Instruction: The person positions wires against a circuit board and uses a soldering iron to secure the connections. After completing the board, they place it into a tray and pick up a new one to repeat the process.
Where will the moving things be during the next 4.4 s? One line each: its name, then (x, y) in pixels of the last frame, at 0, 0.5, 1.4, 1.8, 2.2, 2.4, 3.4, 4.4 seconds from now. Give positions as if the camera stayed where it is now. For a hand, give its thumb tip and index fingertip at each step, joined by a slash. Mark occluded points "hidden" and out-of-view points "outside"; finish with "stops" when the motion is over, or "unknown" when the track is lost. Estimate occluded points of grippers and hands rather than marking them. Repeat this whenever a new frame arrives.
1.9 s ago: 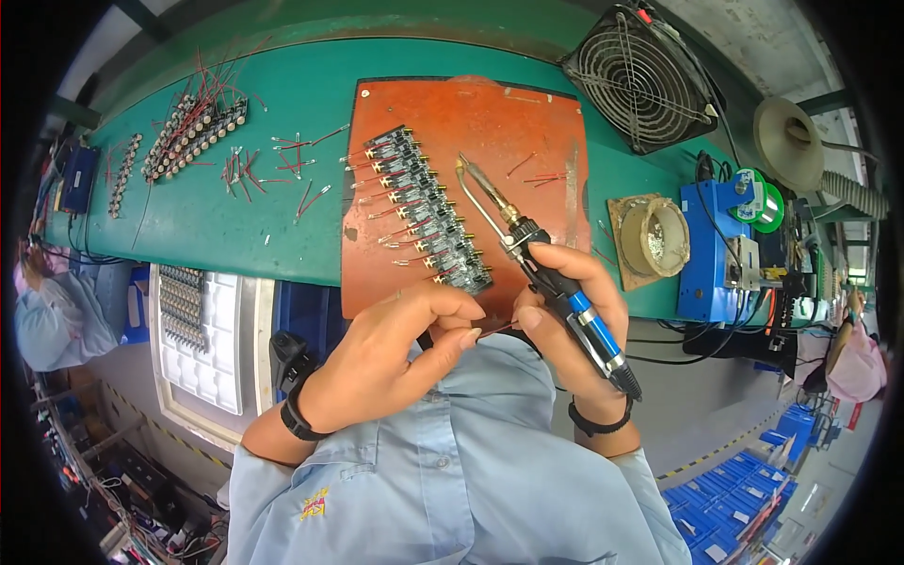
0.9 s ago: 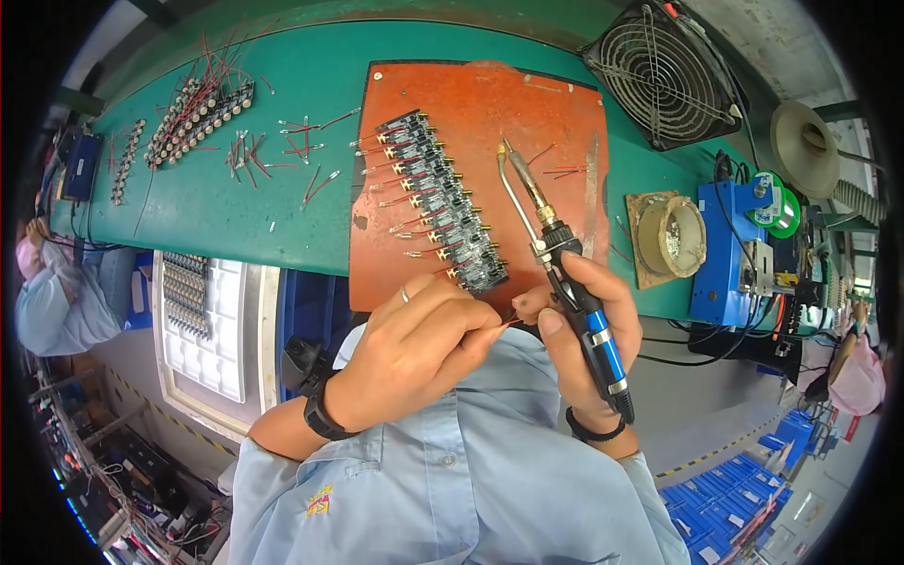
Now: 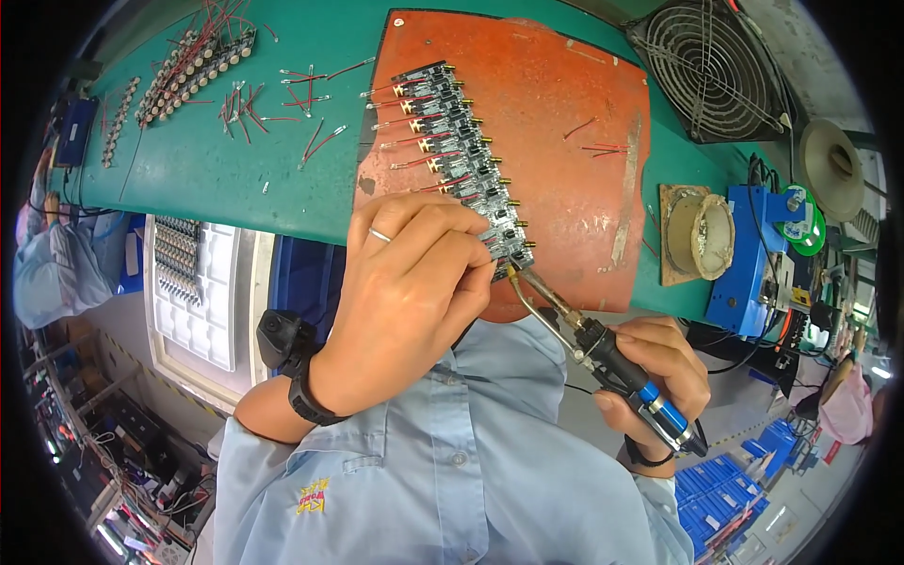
blue and black soldering iron: (610, 360) (604, 368) (718, 302) (682, 261) (666, 260) (666, 256) (655, 270) (690, 252)
circuit board strip: (463, 160) (463, 160) (463, 160) (463, 160) (468, 174) (466, 171) outside outside
LED with red wires: (496, 261) hidden hidden (459, 271) hidden hidden hidden hidden
left hand: (471, 270)/(470, 267) (471, 269)/(470, 263) (468, 270)/(469, 263) (335, 156)/(329, 132) (439, 119)/(413, 65) (435, 120)/(410, 65) outside (136, 267)/(138, 271)
right hand: (585, 406)/(621, 341) (583, 406)/(616, 346) (728, 344)/(724, 305) (685, 295)/(695, 235) (657, 290)/(679, 237) (658, 289)/(678, 235) (638, 297)/(657, 250) (672, 272)/(688, 227)

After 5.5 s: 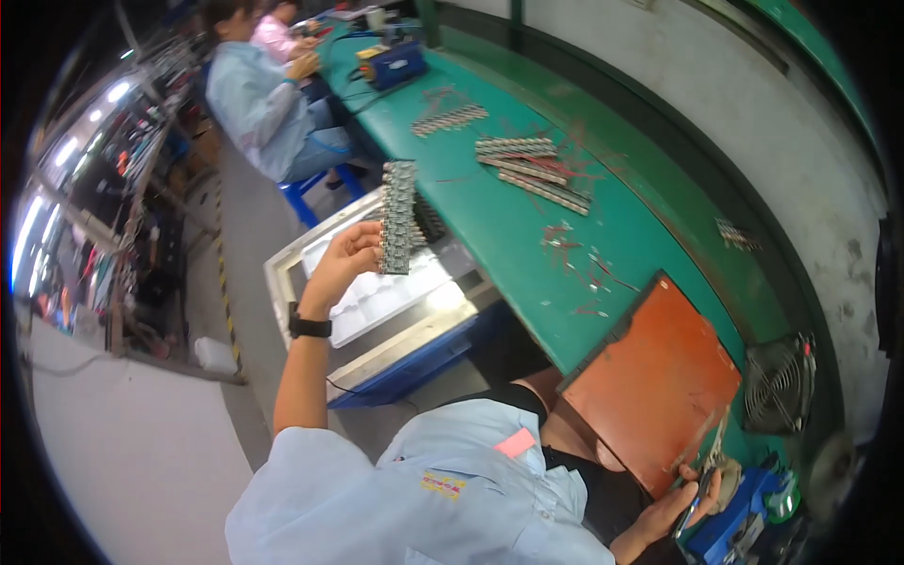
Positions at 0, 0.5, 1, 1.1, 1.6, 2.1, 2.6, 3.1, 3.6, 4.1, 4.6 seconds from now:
blue and black soldering iron: (702, 487) (701, 484) (696, 471) (696, 464) (690, 449) (664, 460) (676, 454) (671, 431) (677, 440) (676, 433) (673, 432)
circuit board strip: (397, 216) (662, 401) (645, 402) (639, 387) (642, 408) (636, 400) stops
LED with red wires: hidden (578, 301) (578, 301) (578, 301) (578, 301) (578, 301) (576, 306) (635, 429) (638, 439) stops
left hand: (377, 253)/(385, 229) (611, 371)/(640, 371) (594, 401)/(627, 372) (584, 407)/(614, 373) (600, 389)/(636, 378) (610, 376)/(635, 371) (554, 314)/(554, 308) (611, 423)/(621, 415) (626, 441)/(627, 433) stops
right hand: (696, 488)/(717, 473) (687, 496)/(716, 482) (683, 492)/(708, 467) (673, 488)/(698, 461) (675, 456)/(701, 438) (643, 470)/(667, 452) (656, 462)/(679, 444) (644, 442)/(679, 413) (638, 449)/(679, 426) stops

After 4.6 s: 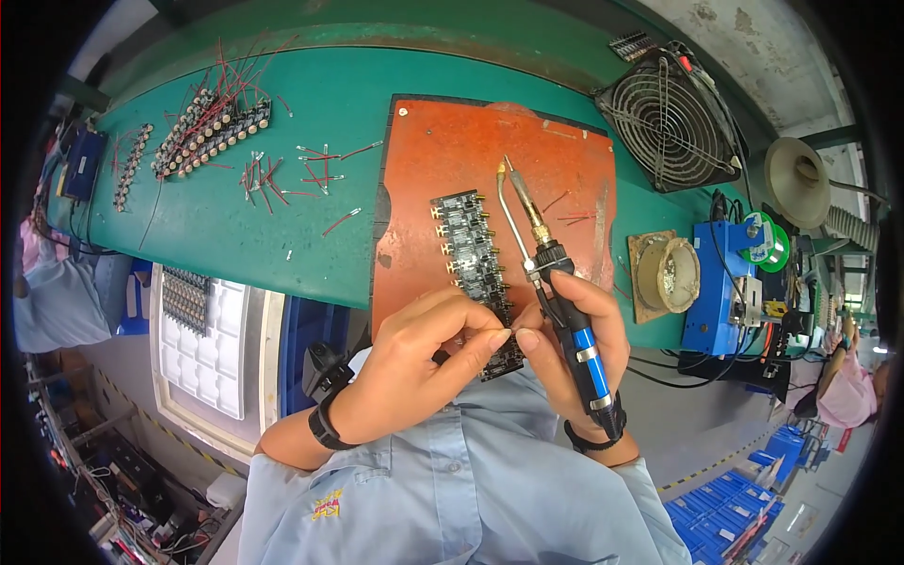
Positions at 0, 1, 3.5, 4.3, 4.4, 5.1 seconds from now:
blue and black soldering iron: (561, 288) (621, 264) (565, 309) (698, 340) (696, 339) (585, 318)
LED with red wires: (510, 329) (446, 232) (456, 231) (434, 238) stops
left hand: (499, 337)/(491, 337) (430, 241)/(420, 243) (433, 247)/(423, 241) (325, 215)/(316, 214) (316, 220)/(307, 219) (418, 242)/(411, 231)
right hand: (521, 337)/(557, 273) (608, 308)/(630, 250) (551, 363)/(581, 293) (698, 371)/(697, 338) (701, 371)/(699, 336) (583, 367)/(607, 301)

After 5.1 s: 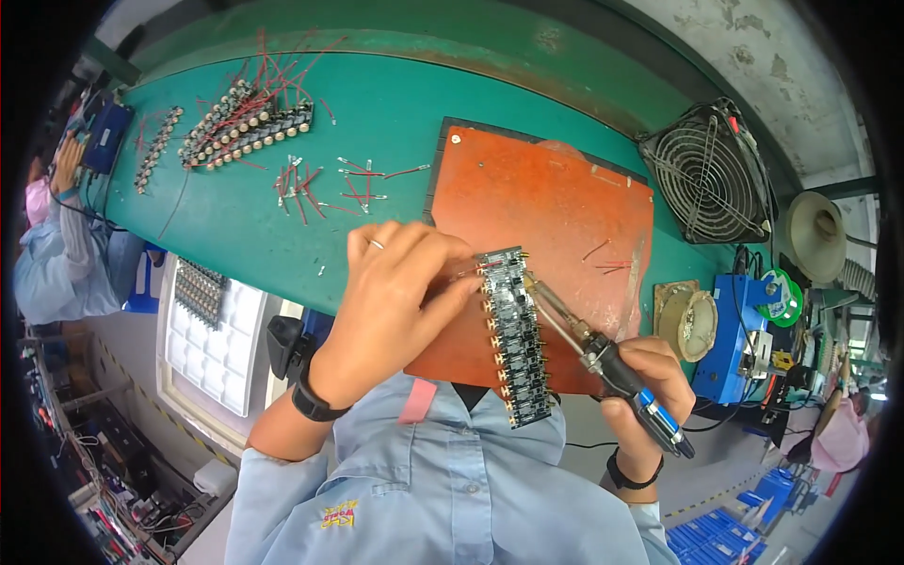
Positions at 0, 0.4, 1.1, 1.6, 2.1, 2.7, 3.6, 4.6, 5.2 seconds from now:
blue and black soldering iron: (610, 364) (602, 363) (586, 357) (603, 352) (584, 356) (618, 351) (583, 353) (588, 353) (597, 357)
left hand: (459, 275)/(453, 263) (462, 289)/(466, 276) (464, 291)/(463, 278) (461, 282)/(458, 274) (455, 283)/(456, 272) (454, 287)/(446, 281) stops
right hand: (604, 411)/(632, 349) (585, 412)/(613, 349) (569, 409)/(598, 342) (578, 407)/(611, 342) (568, 408)/(597, 341) (597, 402)/(636, 340) (569, 404)/(596, 340) (572, 405)/(602, 341) (582, 405)/(612, 344)

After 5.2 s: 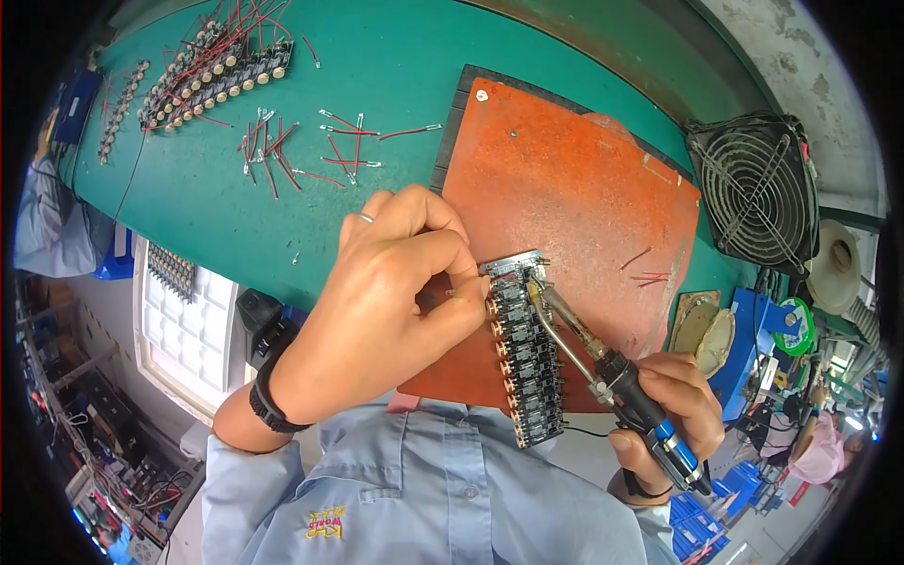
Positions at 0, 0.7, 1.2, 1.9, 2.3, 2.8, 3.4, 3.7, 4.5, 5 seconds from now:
blue and black soldering iron: (624, 388) (614, 386) (631, 387) (663, 381) (635, 389) (637, 372) (623, 344) (625, 342) (645, 348) (666, 394)
LED with red wires: (499, 278) (500, 279) (500, 278) (481, 296) stops
LED with red wires: hidden hidden hidden (375, 228) (387, 210) (506, 343) (547, 377) (548, 380) (548, 378) (511, 295)
left hand: (461, 289)/(446, 286) (461, 294)/(450, 292) (469, 294)/(455, 297) (332, 219)/(315, 212) (385, 215)/(377, 200) (491, 353)/(494, 337) (512, 388)/(519, 373) (508, 387)/(519, 386) (517, 383)/(525, 372) (480, 305)/(482, 301)
right hand: (599, 440)/(643, 377) (591, 442)/(632, 375) (602, 437)/(649, 375) (646, 431)/(676, 370) (622, 427)/(656, 368) (610, 417)/(640, 350) (604, 374)/(620, 303) (607, 376)/(621, 306) (607, 395)/(647, 324) (639, 444)/(688, 383)

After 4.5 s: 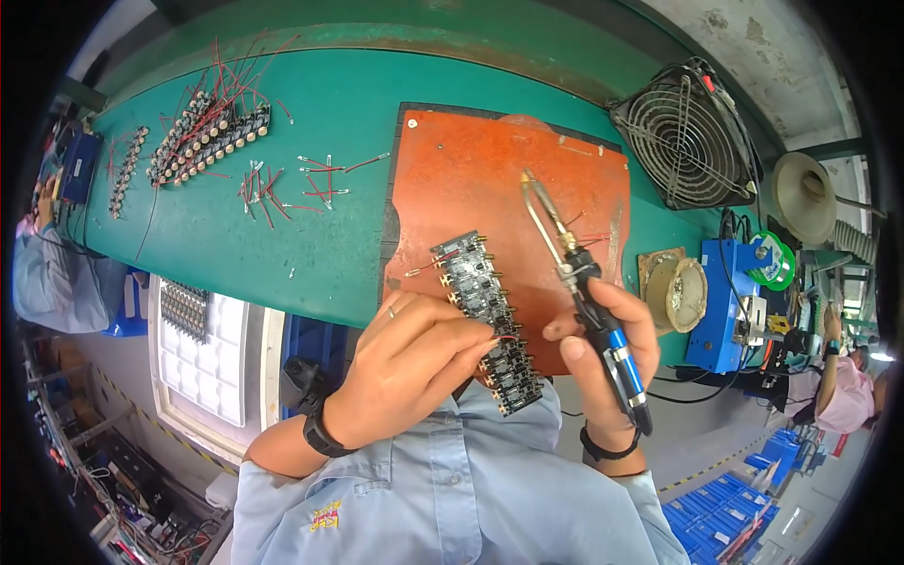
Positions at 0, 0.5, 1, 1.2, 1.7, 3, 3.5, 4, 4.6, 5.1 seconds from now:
blue and black soldering iron: (590, 297) (628, 339) (579, 361) (571, 359) (564, 369) (605, 326) (582, 320) (562, 312) (582, 309) (561, 312)
LED with red wires: (506, 338) (461, 273) (464, 274) (462, 275) (466, 273) (434, 287) stops
LED with red wires: (301, 208) (301, 208) (301, 208) (301, 208) (301, 208) (315, 207) (397, 273) (518, 364) (517, 350) (510, 351)
left hand: (481, 347)/(481, 332) (439, 287)/(437, 280) (440, 289)/(438, 282) (440, 290)/(437, 283) (436, 289)/(442, 278) (312, 214)/(307, 210) (481, 357)/(479, 349) (490, 368)/(498, 354) (489, 356)/(498, 348) (481, 355)/(488, 349)
right hand: (563, 345)/(590, 277) (613, 391)/(650, 326) (562, 409)/(593, 350) (556, 411)/(588, 350) (551, 416)/(583, 354) (597, 365)/(627, 306) (580, 361)/(585, 294) (531, 354)/(549, 291) (547, 347)/(572, 297) (538, 356)/(562, 297)

